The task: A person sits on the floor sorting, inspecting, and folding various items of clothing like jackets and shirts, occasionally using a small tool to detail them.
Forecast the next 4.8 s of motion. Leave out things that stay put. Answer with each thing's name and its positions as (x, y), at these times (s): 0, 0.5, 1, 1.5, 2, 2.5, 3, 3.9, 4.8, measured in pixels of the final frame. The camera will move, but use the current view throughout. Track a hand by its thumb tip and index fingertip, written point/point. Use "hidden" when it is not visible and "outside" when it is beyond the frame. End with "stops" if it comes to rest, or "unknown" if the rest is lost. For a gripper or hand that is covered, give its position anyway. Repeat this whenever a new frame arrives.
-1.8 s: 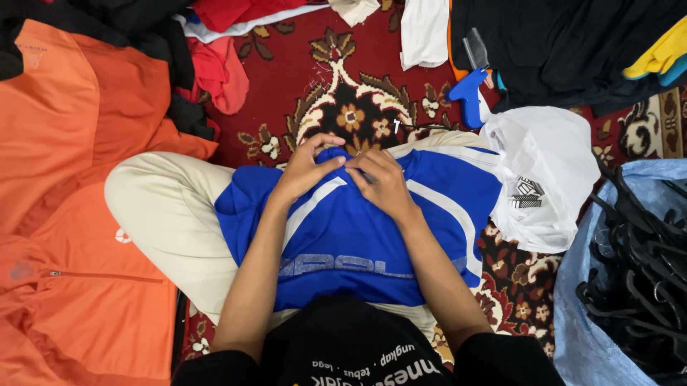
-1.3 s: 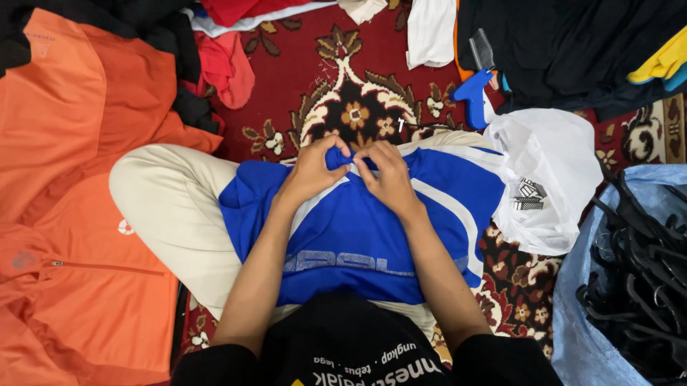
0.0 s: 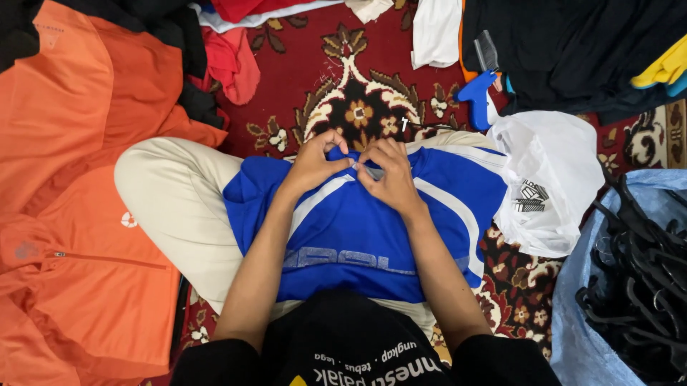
blue jersey with white stripes: (361, 221) (358, 220) (364, 221) (389, 225) (372, 225) (376, 225) (371, 218) (364, 220) (365, 219)
black and white striped tag: hidden hidden hidden hidden hidden hidden (466, 144) (379, 149) (372, 151)
left hand: (350, 165)/(347, 153) (340, 177)/(339, 170) (353, 143)/(350, 141) (342, 148)/(336, 158) (338, 148)/(331, 160) (354, 147)/(348, 151) (349, 151)/(348, 144) (353, 165)/(356, 152) (358, 156)/(352, 152)
right hand: (355, 164)/(360, 165) (381, 138)/(376, 125) (365, 154)/(370, 156) (519, 150)/(512, 156) (537, 193)/(540, 188) (533, 195)/(532, 192) (472, 149)/(485, 145) (378, 150)/(387, 141) (378, 141)/(377, 152)

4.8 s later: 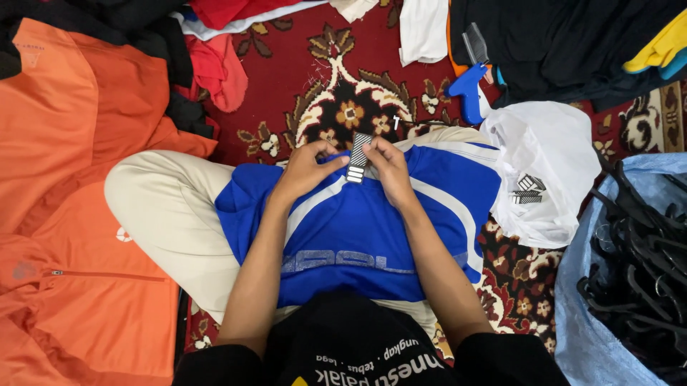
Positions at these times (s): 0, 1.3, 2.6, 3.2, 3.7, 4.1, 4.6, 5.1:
black and white striped tag: (359, 158) (370, 162) (354, 176) stops
blue tagging gun: (469, 89) (469, 89) (469, 89) (469, 89) (469, 89) (472, 90) (467, 73) (434, 132)
left hand: (346, 163)/(340, 159) (335, 156)/(336, 154) (342, 164)/(344, 149) (341, 169)/(346, 137) (344, 170)/(346, 148) stops
right hand: (364, 147)/(365, 159) (372, 147)/(373, 127) (355, 155)/(356, 151) (348, 159)/(350, 152) (359, 151)/(357, 140) (450, 110)/(481, 83) (450, 94)/(478, 75) (433, 124)/(420, 115)

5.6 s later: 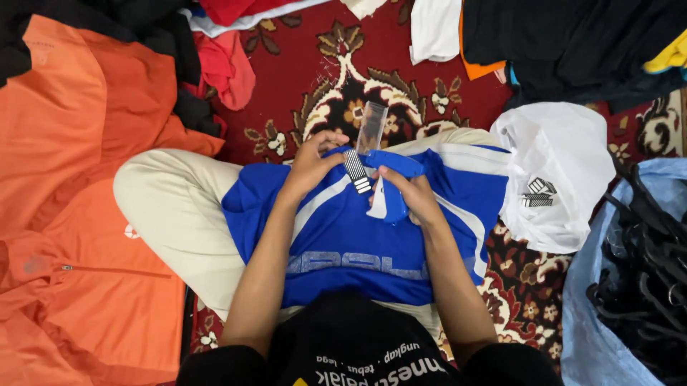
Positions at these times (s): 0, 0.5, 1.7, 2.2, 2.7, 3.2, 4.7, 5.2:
black and white striped tag: (356, 172) (357, 170) (365, 163) (359, 167) (368, 171) (374, 169) (364, 173) (371, 172)
left hand: (346, 158)/(348, 137) (346, 158)/(347, 137) (346, 160)/(349, 136) (347, 158)/(352, 136) (346, 157)/(351, 136) (347, 155)/(357, 148) (345, 158)/(351, 135) (349, 154)/(350, 143)
right hand: (377, 170)/(378, 172) (375, 169)/(371, 172) (393, 159)/(376, 172) (390, 166)/(374, 172) (384, 169)/(374, 182) (389, 166)/(377, 181) (382, 174)/(375, 178) (390, 168)/(379, 176)

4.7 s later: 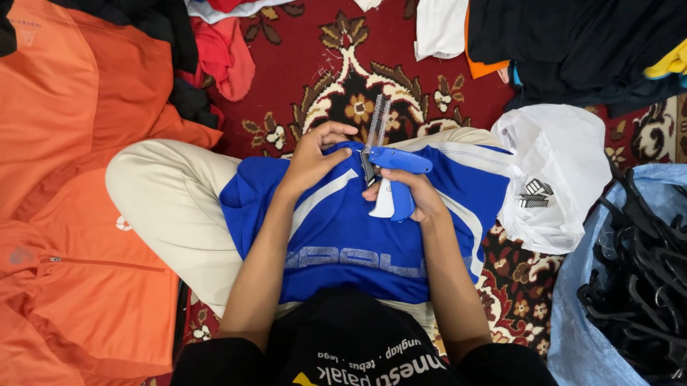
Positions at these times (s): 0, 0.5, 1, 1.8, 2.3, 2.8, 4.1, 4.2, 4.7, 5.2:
left hand: (350, 154)/(357, 129) (354, 150)/(355, 138) (344, 153)/(351, 127) (348, 151)/(347, 133) (350, 152)/(348, 135) (353, 153)/(352, 139) (351, 153)/(350, 143) (352, 153)/(350, 143) (353, 155)/(351, 143) (355, 160)/(354, 149)
right hand: (386, 171)/(378, 174) (395, 164)/(383, 172) (387, 171)/(380, 177) (384, 175)/(378, 176) (382, 173)/(375, 175) (382, 168)/(368, 173) (382, 169)/(360, 185) (382, 169)/(359, 186) (382, 169)/(361, 184) (382, 161)/(360, 180)

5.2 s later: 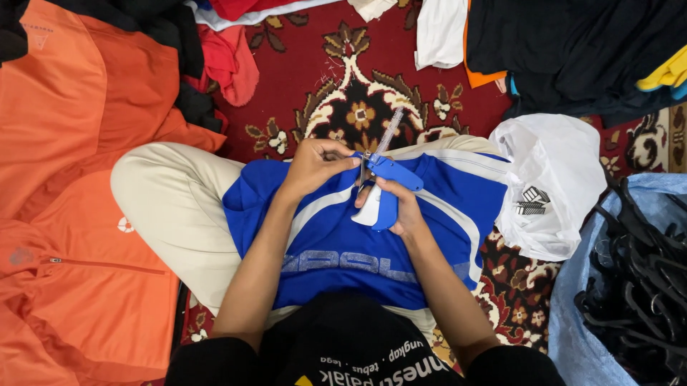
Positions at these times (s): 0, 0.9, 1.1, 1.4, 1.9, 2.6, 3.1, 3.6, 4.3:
left hand: (355, 165)/(354, 156) (357, 160)/(356, 153) (353, 157)/(354, 149) (351, 157)/(349, 151) (348, 154)/(348, 154) (348, 160)/(349, 148) (345, 163)/(354, 137) (347, 158)/(352, 136) (347, 158)/(354, 141)

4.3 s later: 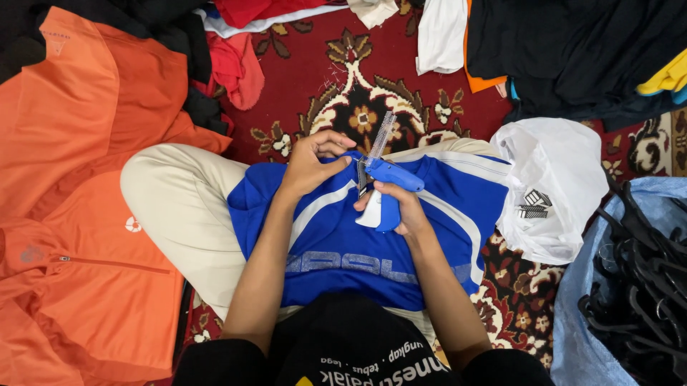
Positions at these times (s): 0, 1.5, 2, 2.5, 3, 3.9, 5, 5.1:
black and white striped tag: (362, 177) (376, 173) (374, 187) (367, 191) (368, 191) (370, 198) stops
blue tagging gun: (386, 192) (400, 183) (398, 202) (392, 205) stops
left hand: (348, 160)/(355, 144) (346, 182)/(363, 160) (350, 175)/(362, 154) (351, 173)/(364, 153) (354, 174)/(365, 153) (363, 182)/(368, 159) stops
right hand: (382, 177)/(366, 191) (396, 173)/(374, 172) (392, 190)/(377, 202) (383, 198)/(374, 206) (385, 195)/(374, 203) (394, 187)/(373, 192) stops

